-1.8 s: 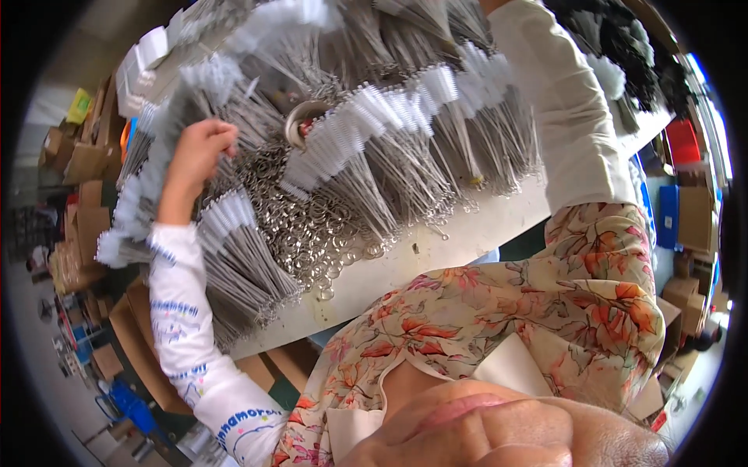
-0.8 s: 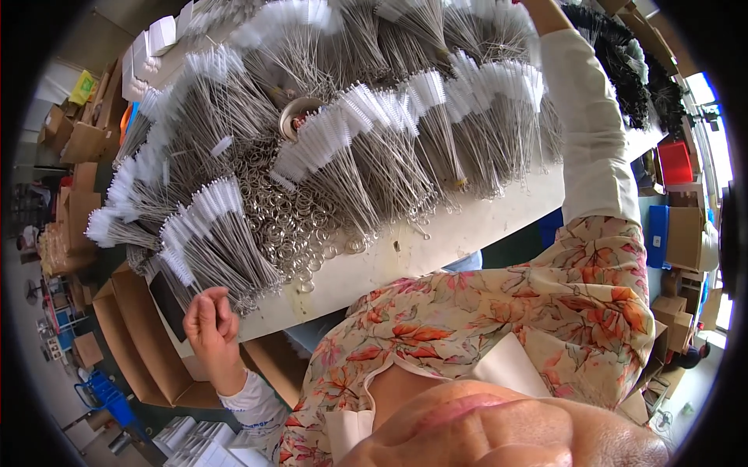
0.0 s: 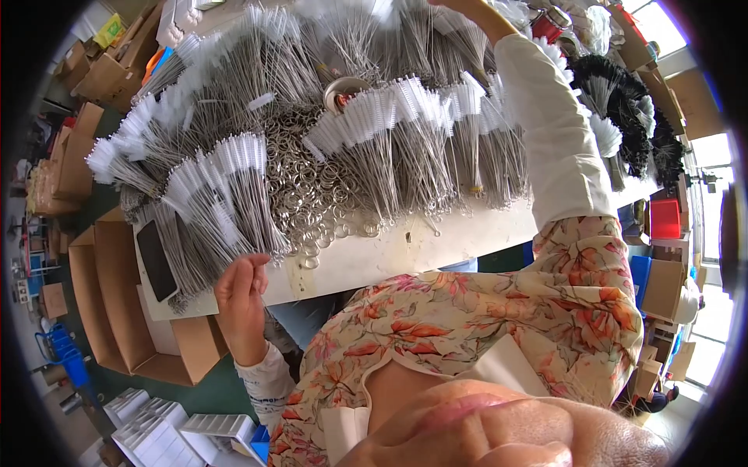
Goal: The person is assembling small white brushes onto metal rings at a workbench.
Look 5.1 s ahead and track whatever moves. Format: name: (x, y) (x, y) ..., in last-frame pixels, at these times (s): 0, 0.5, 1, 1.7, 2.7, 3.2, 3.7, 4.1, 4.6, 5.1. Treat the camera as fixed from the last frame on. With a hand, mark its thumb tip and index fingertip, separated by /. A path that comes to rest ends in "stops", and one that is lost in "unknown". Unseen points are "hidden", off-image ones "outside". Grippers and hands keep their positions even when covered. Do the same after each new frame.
bunch of white wire brushes: (234, 243) (278, 163) (382, 247) (424, 276) (379, 254) (382, 252) (363, 249) (374, 241) (384, 245) (384, 245)
metal ring: hidden hidden hidden hidden (319, 233) (323, 245) (314, 235) (316, 239) (329, 268) (329, 268)
left hand: (239, 260)/(259, 257) (304, 182)/(304, 164) (370, 233)/(369, 215) (375, 286)/(377, 277) (310, 242)/(324, 230) (321, 265)/(316, 242) (311, 259)/(306, 238) (300, 236)/(297, 216) (243, 189)/(235, 193) (159, 225)/(154, 228)
right hand: outside (315, 91)/(289, 93) (381, 154)/(368, 166) (388, 280)/(391, 283) (340, 271)/(335, 262) (341, 277)/(336, 272) (329, 248)/(323, 252) (335, 252)/(332, 248) (330, 171)/(336, 162) (369, 125)/(358, 125)

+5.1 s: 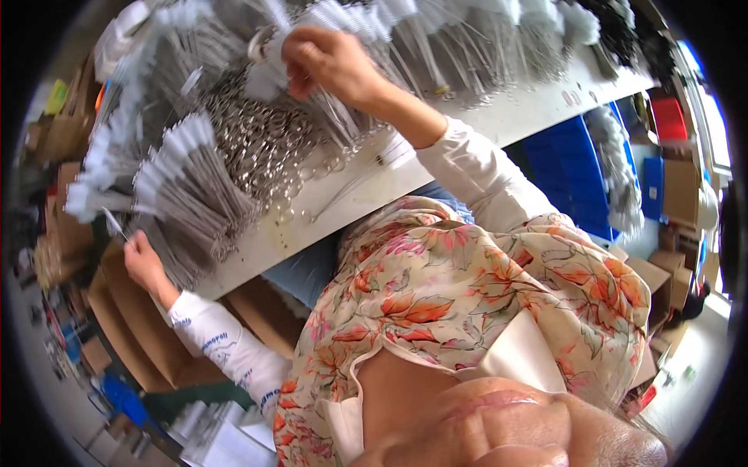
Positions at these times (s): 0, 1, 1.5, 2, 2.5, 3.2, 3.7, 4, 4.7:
bunch of white wire brushes: (120, 229) (126, 223) (129, 220) (132, 219) (142, 239) (247, 144) (322, 198) (347, 178) (472, 140)
left hand: (147, 226)/(144, 230) (160, 245)/(159, 247) (150, 237)/(149, 239) (154, 231)/(155, 233) (161, 248)/(161, 244) (258, 159)/(256, 149) (316, 169)/(310, 154) (350, 231)/(269, 138) (314, 210)/(302, 213)
right hand: (304, 52)/(295, 56) (573, 20)/(566, 17) (566, 19)/(568, 19) outside (272, 112)/(266, 126) (237, 130)/(228, 145) (300, 95)/(278, 110) (301, 200)/(294, 197) (433, 157)/(429, 152)

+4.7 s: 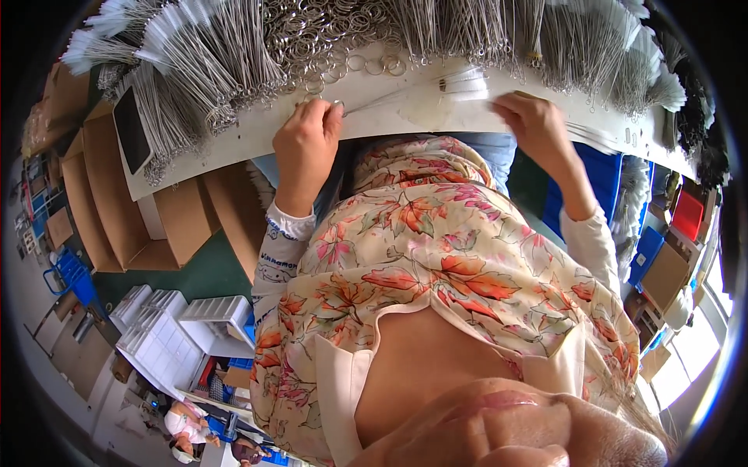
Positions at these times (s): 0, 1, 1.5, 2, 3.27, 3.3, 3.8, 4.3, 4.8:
bunch of white wire brushes: (421, 89) (387, 90) (379, 81) (380, 89) (262, 209) (273, 209) hidden hidden hidden
metal ring: (339, 110) (319, 60) (323, 46) (318, 66) hidden hidden hidden hidden hidden
bunch of white wire brushes: (543, 114) (399, 53) (390, 56) (391, 59) (256, 208) (268, 207) hidden hidden hidden
left hand: (346, 110)/(329, 109) (321, 77)/(311, 42) (309, 56)/(314, 18) (306, 64)/(316, 49) (275, 172)/(276, 168) (285, 171)/(284, 168) (289, 185)/(289, 176) outside unknown
right hand: (497, 110)/(495, 104) (358, 63)/(350, 72) (352, 56)/(344, 47) (357, 61)/(344, 52) (317, 129)/(313, 120) (319, 128)/(315, 119) (315, 125)/(309, 119) outside unknown

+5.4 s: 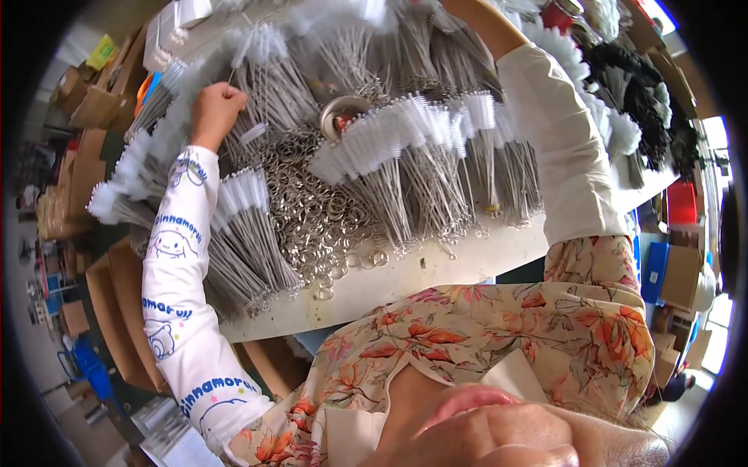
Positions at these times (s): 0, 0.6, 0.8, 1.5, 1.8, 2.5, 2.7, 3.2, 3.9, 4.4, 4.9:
bunch of white wire brushes: (230, 79) (226, 73) (217, 80) (188, 81) (197, 87) (271, 119) (255, 115) (398, 309) (470, 299) (483, 262) (415, 301)
metal ring: hidden hidden hidden hidden hidden hidden hidden hidden (366, 266) (366, 257) (368, 295)
left hand: (235, 98)/(231, 105) (235, 86)/(229, 93) (223, 92)/(220, 98) (188, 83)/(194, 75) (195, 88)/(211, 82) (292, 134)/(283, 146) (285, 116)/(282, 121) (424, 256)/(425, 254) (427, 307)/(424, 292) (366, 258)/(362, 252) (362, 288)/(362, 278)
right hand: outside (407, 14)/(412, 17) outside (536, 37)/(542, 33) (598, 11)/(590, 9) (490, 105)/(466, 116) (475, 120)/(454, 128) (463, 226)/(437, 219) (437, 298)/(433, 293) (437, 266)/(435, 263) (383, 307)/(377, 301)

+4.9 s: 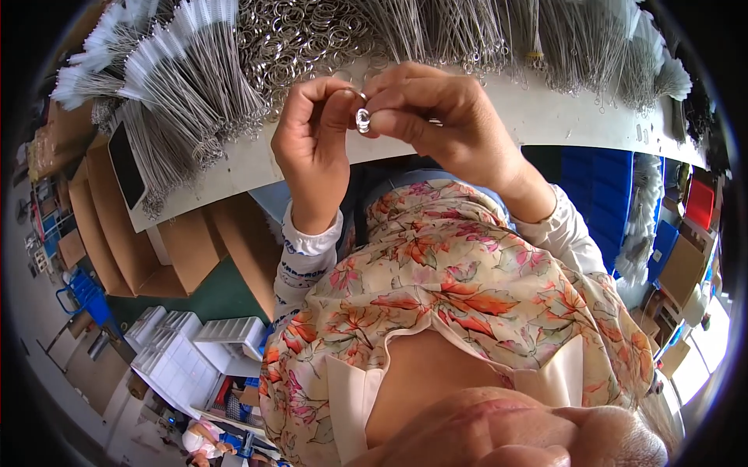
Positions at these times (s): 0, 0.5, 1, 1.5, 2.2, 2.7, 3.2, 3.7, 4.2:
bunch of white wire brushes: (435, 119) (462, 119) (455, 110) (434, 105) (410, 116) (408, 123) (417, 127) (415, 124) (439, 119)
metal ring: (356, 97) (358, 131) (339, 147) (322, 146) (340, 133) (339, 129) (349, 133) (347, 127) (347, 121)
left hand: (349, 97)/(351, 86) (346, 130)/(352, 108) (341, 162)/(328, 121) (327, 158)/(298, 124) (337, 138)/(327, 105) (332, 141)/(324, 106) (339, 140)/(328, 108) (333, 143)/(326, 104) (337, 130)/(330, 98)
right hand: (381, 123)/(371, 115) (389, 165)/(376, 156) (382, 178)/(363, 170) (377, 134)/(372, 137) (362, 130)/(356, 133) (354, 125)/(342, 122) (370, 146)/(361, 142) (369, 126)/(357, 119) (381, 126)/(357, 112)

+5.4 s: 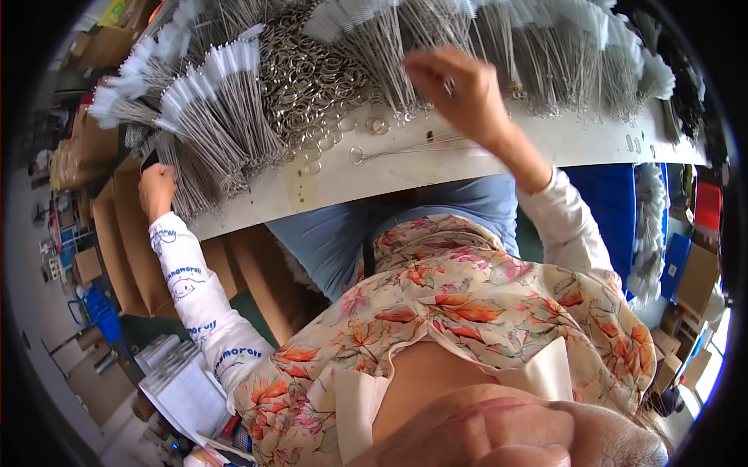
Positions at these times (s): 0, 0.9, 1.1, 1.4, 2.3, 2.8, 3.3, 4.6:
pair of thin white brushes: hidden (200, 97) (170, 75) (203, 56) (306, 84) (241, 143) (252, 130) (302, 119)
small bunch of white brushes: hidden outside outside (390, 12) (449, 72) (594, 64) (600, 71) (621, 64)
left hand: (170, 167)/(169, 173) (215, 105)/(209, 110) (180, 85)/(184, 76) (242, 29)/(262, 12) (334, 88)/(358, 89) (250, 153)/(280, 123) (267, 144)/(296, 130) (305, 142)/(332, 148)
right hand: (413, 73)/(411, 65) outside/(410, 0) outside (398, 26)/(397, 17) (463, 82)/(450, 73) (601, 68)/(601, 67) (599, 66)/(602, 71) (621, 15)/(610, 8)

